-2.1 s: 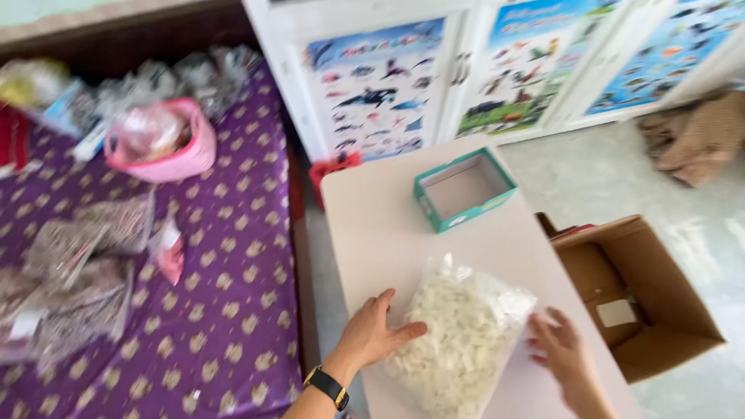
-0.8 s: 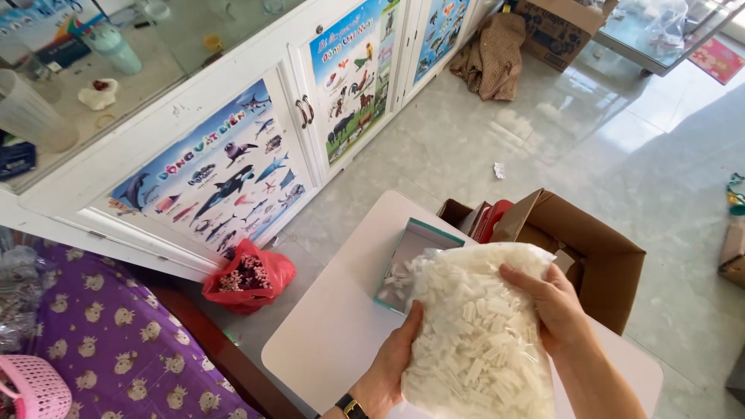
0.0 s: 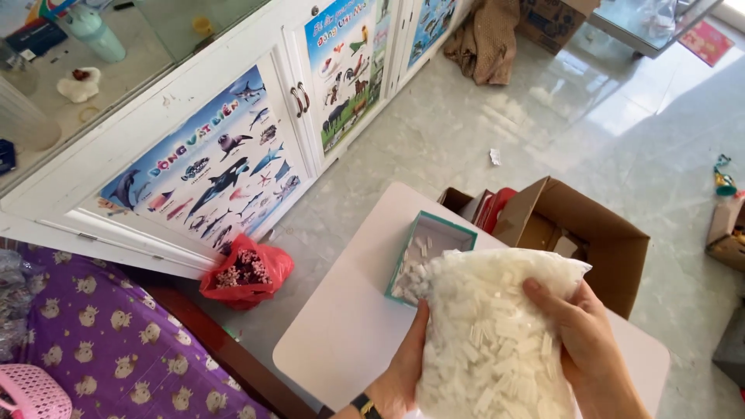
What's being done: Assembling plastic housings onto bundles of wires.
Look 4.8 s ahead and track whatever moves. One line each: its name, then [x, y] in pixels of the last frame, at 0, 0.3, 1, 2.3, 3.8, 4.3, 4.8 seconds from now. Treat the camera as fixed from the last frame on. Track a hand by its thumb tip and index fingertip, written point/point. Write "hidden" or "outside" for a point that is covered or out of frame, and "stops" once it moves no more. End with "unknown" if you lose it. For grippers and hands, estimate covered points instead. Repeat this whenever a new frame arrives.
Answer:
clear bag of white plastic housings: [495, 335] [490, 337] [474, 346] [450, 338] [414, 378] [425, 374] [423, 366]
left hand: [428, 292]/[490, 310] [428, 288]/[485, 307] [436, 298]/[470, 313] [422, 286]/[445, 308] [458, 345]/[440, 344] [430, 306]/[417, 295] [421, 404]/[404, 292]
right hand: [532, 274]/[531, 264] [536, 283]/[537, 268] [471, 245]/[486, 220] [451, 271]/[464, 270] [454, 373]/[456, 361] outside [459, 397]/[463, 325]

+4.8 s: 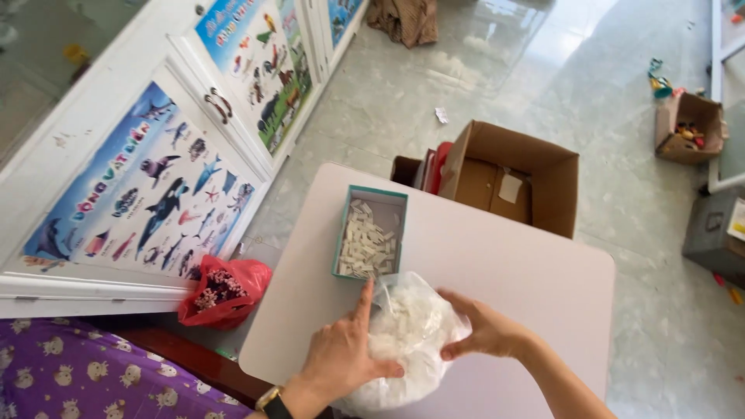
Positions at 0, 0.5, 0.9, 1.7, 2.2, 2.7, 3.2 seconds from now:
clear bag of white plastic housings: [402, 341] [433, 313] [439, 304] [449, 300] [448, 301] [449, 300] [453, 305]
left hand: [404, 378]/[365, 276] [388, 300]/[399, 300] [386, 284]/[407, 292] [389, 274]/[426, 281] [387, 271]/[427, 273] [389, 273]/[427, 276] [392, 275]/[427, 284]
right hand: [443, 360]/[435, 291] [450, 248]/[448, 257] [453, 234]/[461, 240] [467, 227]/[450, 231] [465, 225]/[444, 227] [467, 226]/[449, 228] [476, 233]/[452, 230]

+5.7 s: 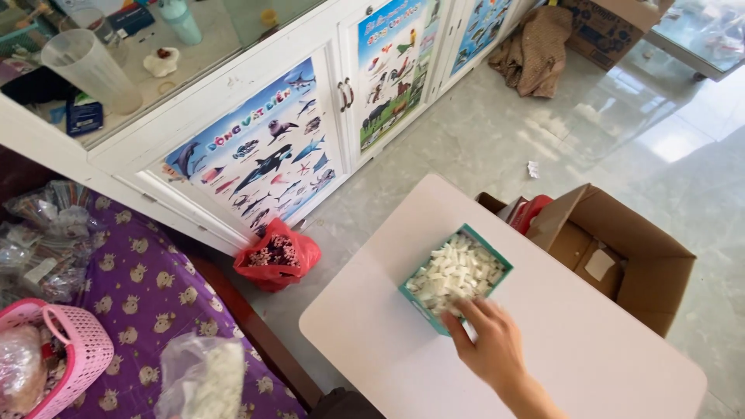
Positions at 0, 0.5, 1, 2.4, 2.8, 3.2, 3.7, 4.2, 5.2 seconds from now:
clear bag of white plastic housings: hidden [153, 416] outside [48, 397] [48, 397] hidden hidden hidden hidden
small teal box: [455, 277] [426, 276] [462, 270] stops
right hand: [439, 317]/[448, 303] [419, 317]/[440, 250] [418, 306]/[429, 273] [344, 319]/[349, 316] [560, 309]/[556, 310] outside outside outside outside

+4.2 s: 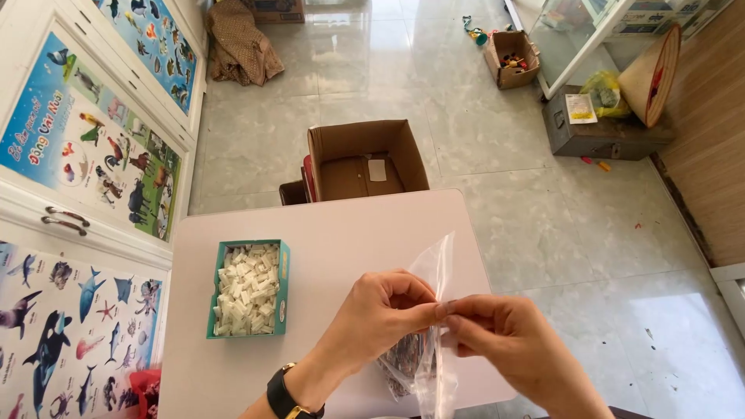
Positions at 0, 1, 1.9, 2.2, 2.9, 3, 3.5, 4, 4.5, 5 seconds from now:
clear zip bag for wires: [421, 343] [399, 327] [334, 320] [358, 323] [452, 312] [452, 311] [460, 320] [468, 322] [465, 331] [458, 350]
small bundle of colored wires: hidden hidden hidden hidden hidden hidden [424, 291] [366, 276] [324, 281] [324, 281]
left hand: [443, 306]/[437, 311] [395, 300]/[398, 305] [285, 275]/[288, 274] [316, 265]/[321, 266] [422, 333]/[413, 285] [426, 342]/[405, 288] [420, 317]/[415, 288] [364, 297]/[359, 290] [417, 312]/[410, 302] [362, 316]/[360, 321]
right hand: [452, 317]/[438, 310] [417, 315]/[409, 323] [418, 305]/[404, 324] [426, 312]/[390, 324] [504, 327]/[471, 301] [502, 325]/[470, 302] [513, 332]/[486, 307] [535, 343]/[507, 317] [526, 344]/[500, 323] [525, 346]/[498, 328]

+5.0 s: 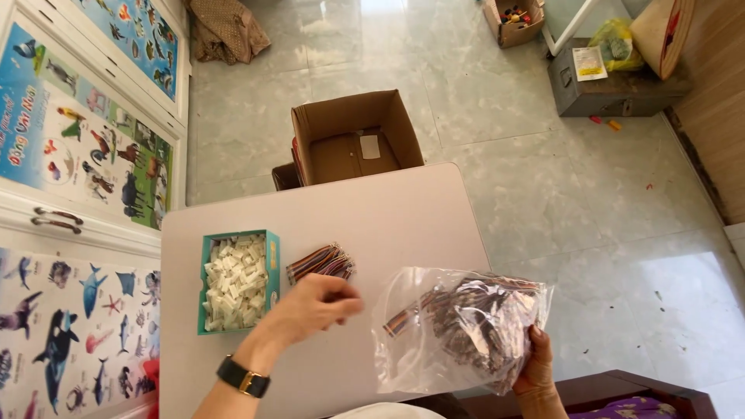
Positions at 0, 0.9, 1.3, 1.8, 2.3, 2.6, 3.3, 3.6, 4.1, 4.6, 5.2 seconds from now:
clear zip bag for wires: [466, 329] [444, 318] [452, 321] [441, 331] [436, 329] [441, 337] [440, 350] [453, 315] [461, 311] [454, 307] [426, 286]
large bundle of colored wires: hidden hidden hidden hidden hidden [432, 330] [424, 339] [376, 311] [332, 285] [315, 295] [315, 295]
left hand: [363, 303]/[361, 307] [388, 302]/[379, 291] [421, 289]/[417, 292] [428, 317]/[429, 306] [441, 334]/[411, 287] [440, 335]/[411, 298] [445, 376]/[424, 316] [404, 321]/[388, 280] [348, 284]/[325, 263] [336, 218]/[335, 210] [413, 302]/[399, 263]
right hand: [536, 325]/[508, 306] [494, 300]/[479, 306] [515, 287]/[501, 299] [510, 292]/[493, 304] [505, 294]/[492, 298] [511, 300]/[498, 309] [519, 304]/[504, 310] [543, 294]/[526, 297] [533, 292]/[528, 300] [516, 278]/[510, 285] [447, 251]/[436, 240]

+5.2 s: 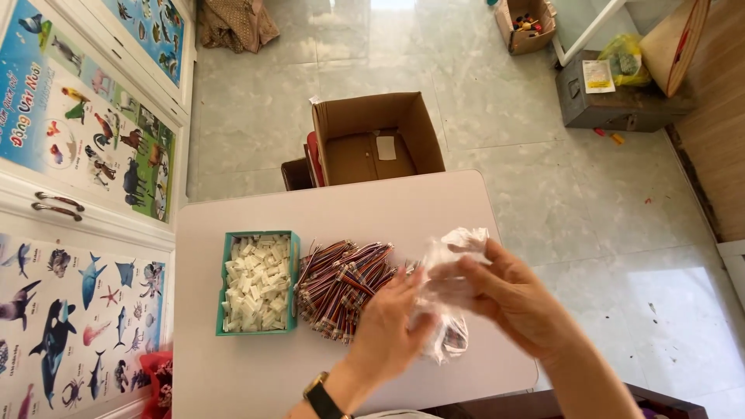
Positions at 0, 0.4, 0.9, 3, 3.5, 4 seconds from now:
clear zip bag for wires: [448, 297] [439, 265] [396, 253] hidden hidden hidden
left hand: [436, 313]/[421, 273] [445, 283]/[439, 297] [330, 224]/[346, 238] [200, 386]/[197, 393] [314, 185]/[298, 183] [312, 200]/[311, 199]
right hand: [471, 262]/[457, 250] [467, 267]/[437, 270] [462, 284]/[452, 273] unknown

